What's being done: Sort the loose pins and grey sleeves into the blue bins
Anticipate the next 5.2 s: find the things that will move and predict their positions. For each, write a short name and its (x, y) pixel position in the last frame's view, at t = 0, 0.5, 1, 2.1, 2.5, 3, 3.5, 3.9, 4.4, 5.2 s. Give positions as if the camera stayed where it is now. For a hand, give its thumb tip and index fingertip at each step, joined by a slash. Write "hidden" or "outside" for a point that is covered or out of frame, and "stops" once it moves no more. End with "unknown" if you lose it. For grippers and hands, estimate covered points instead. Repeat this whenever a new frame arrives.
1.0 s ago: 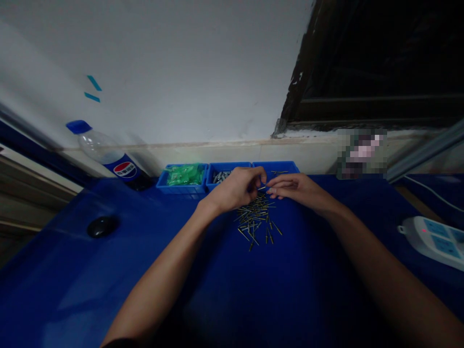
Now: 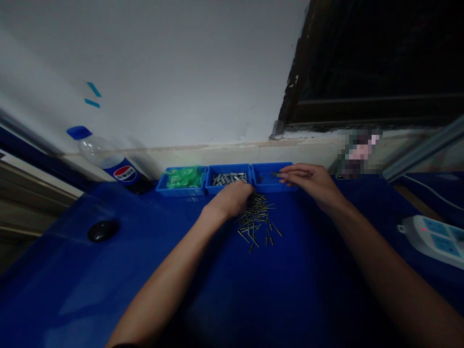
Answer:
thin metal pin: hidden hidden hidden hidden hidden (257, 194) (262, 190) (270, 174) hidden hidden
left hand: (244, 200)/(253, 201) (246, 198)/(252, 202) (246, 196)/(253, 199) (253, 199)/(261, 201) (249, 200)/(255, 203) (251, 195)/(264, 191) (259, 190)/(262, 187) (256, 191)/(262, 191) (253, 200)/(259, 203) (259, 188)/(268, 175)
right hand: (281, 175)/(280, 172) (275, 179)/(274, 178) (270, 191)/(268, 189) (280, 174)/(279, 169) (277, 176)/(275, 174) (273, 183)/(270, 182) (267, 193)/(264, 186) (277, 176)/(275, 171) (278, 175)/(276, 173) (268, 190)/(263, 185)

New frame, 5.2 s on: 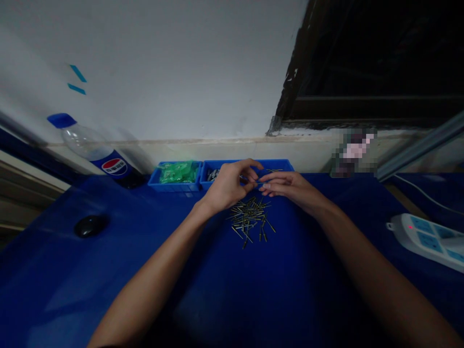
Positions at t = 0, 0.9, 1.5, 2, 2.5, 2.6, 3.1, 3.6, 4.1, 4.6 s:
thin metal pin: (257, 184) (266, 173) hidden hidden hidden hidden hidden hidden hidden hidden
thin metal pin: hidden hidden (255, 196) (260, 189) (265, 175) (266, 172) hidden hidden hidden hidden
thin metal pin: hidden hidden hidden hidden hidden hidden hidden (254, 189) (264, 172) hidden
left hand: (254, 186)/(263, 172) (247, 197)/(251, 199) (247, 198)/(261, 186) (256, 190)/(261, 189) (237, 195)/(244, 194) (228, 197)/(239, 198) (233, 199)/(239, 203) (244, 192)/(251, 188) (237, 198)/(243, 194) (241, 197)/(251, 196)
right hand: (264, 188)/(259, 182) (274, 172)/(273, 166) (269, 178)/(267, 173) (262, 189)/(259, 184) (271, 176)/(270, 171) (276, 170)/(275, 164) (270, 175)/(268, 172) (261, 191)/(257, 187) (269, 176)/(270, 169) (271, 177)/(268, 174)

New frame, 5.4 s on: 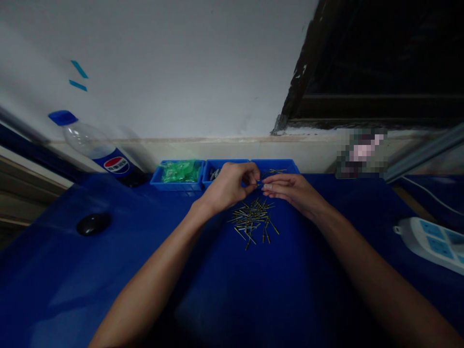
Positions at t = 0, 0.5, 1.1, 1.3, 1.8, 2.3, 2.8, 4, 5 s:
thin metal pin: (260, 182) (271, 171) hidden hidden hidden hidden hidden hidden hidden
thin metal pin: hidden hidden (255, 194) (261, 186) (269, 173) hidden hidden hidden hidden
left hand: (253, 185)/(260, 184) (238, 202)/(250, 201) (247, 193)/(258, 191) (253, 189)/(260, 182) (229, 201)/(237, 196) (230, 210)/(237, 209) (221, 214)/(236, 211) (249, 196)/(254, 199) (255, 190)/(263, 180)
right hand: (266, 186)/(264, 182) (280, 169)/(281, 162) (274, 178)/(272, 174) (266, 189)/(261, 185) (274, 175)/(272, 169) (273, 176)/(271, 173) (271, 179)/(269, 175) (282, 171)/(280, 166) (269, 187)/(265, 183)

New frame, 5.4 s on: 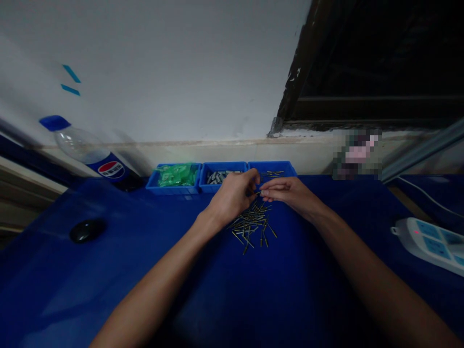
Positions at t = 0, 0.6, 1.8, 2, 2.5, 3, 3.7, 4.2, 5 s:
thin metal pin: (259, 190) (267, 174) hidden hidden hidden hidden hidden hidden hidden
left hand: (253, 195)/(260, 186) (243, 209)/(255, 199) (249, 203)/(254, 201) (247, 203)/(253, 202) (246, 202)/(255, 204) (252, 196)/(260, 192) (251, 196)/(256, 195) (250, 206)/(255, 209) (246, 202)/(251, 203)
right hand: (262, 194)/(259, 190) (274, 176)/(272, 172) (279, 173)/(278, 167) (281, 170)/(280, 160) (276, 175)/(275, 167) (272, 180)/(270, 175) (273, 178)/(273, 174) (278, 171)/(275, 168) (271, 181)/(267, 179)

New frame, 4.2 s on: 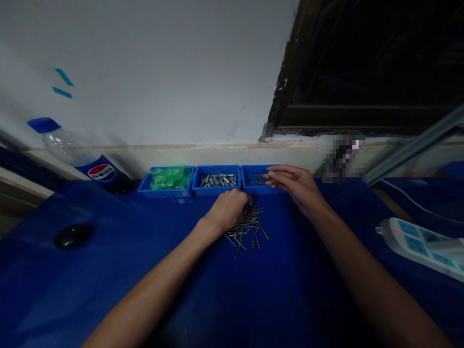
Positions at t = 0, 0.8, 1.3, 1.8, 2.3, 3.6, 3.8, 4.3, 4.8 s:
left hand: (243, 208)/(248, 212) (239, 204)/(244, 206) (245, 196)/(249, 189) (245, 201)/(249, 194) (241, 206)/(249, 204) (248, 209)/(253, 205) (245, 209)/(250, 213) (240, 204)/(252, 201) (243, 194)/(253, 186)
right hand: (268, 174)/(267, 171) (262, 184)/(259, 182) (258, 188)/(255, 185) (260, 188)/(258, 183) (266, 180)/(265, 174) (266, 180)/(264, 175) (268, 179)/(266, 174) (266, 182)/(263, 180) (256, 196)/(251, 190)

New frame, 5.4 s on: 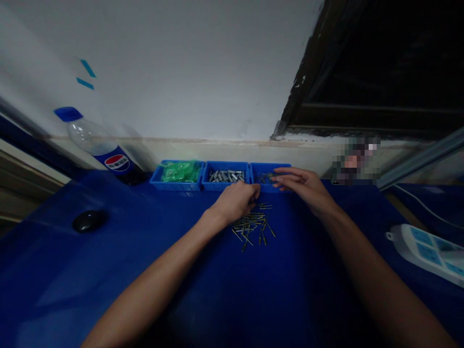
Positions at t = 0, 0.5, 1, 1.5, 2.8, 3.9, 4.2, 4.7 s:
thin metal pin: hidden hidden (262, 183) (273, 176) hidden hidden hidden hidden
left hand: (249, 202)/(256, 200) (252, 197)/(256, 201) (256, 183)/(261, 181) (256, 194)/(261, 195) (260, 187)/(268, 179) (255, 206)/(265, 207) (249, 202)/(265, 199) (253, 191)/(263, 182)
right hand: (276, 178)/(273, 172) (276, 180)/(273, 177) (270, 191)/(264, 184) (280, 177)/(277, 172) (274, 189)/(268, 182) (279, 176)/(276, 169) (275, 180)/(271, 174) (266, 193)/(263, 190)

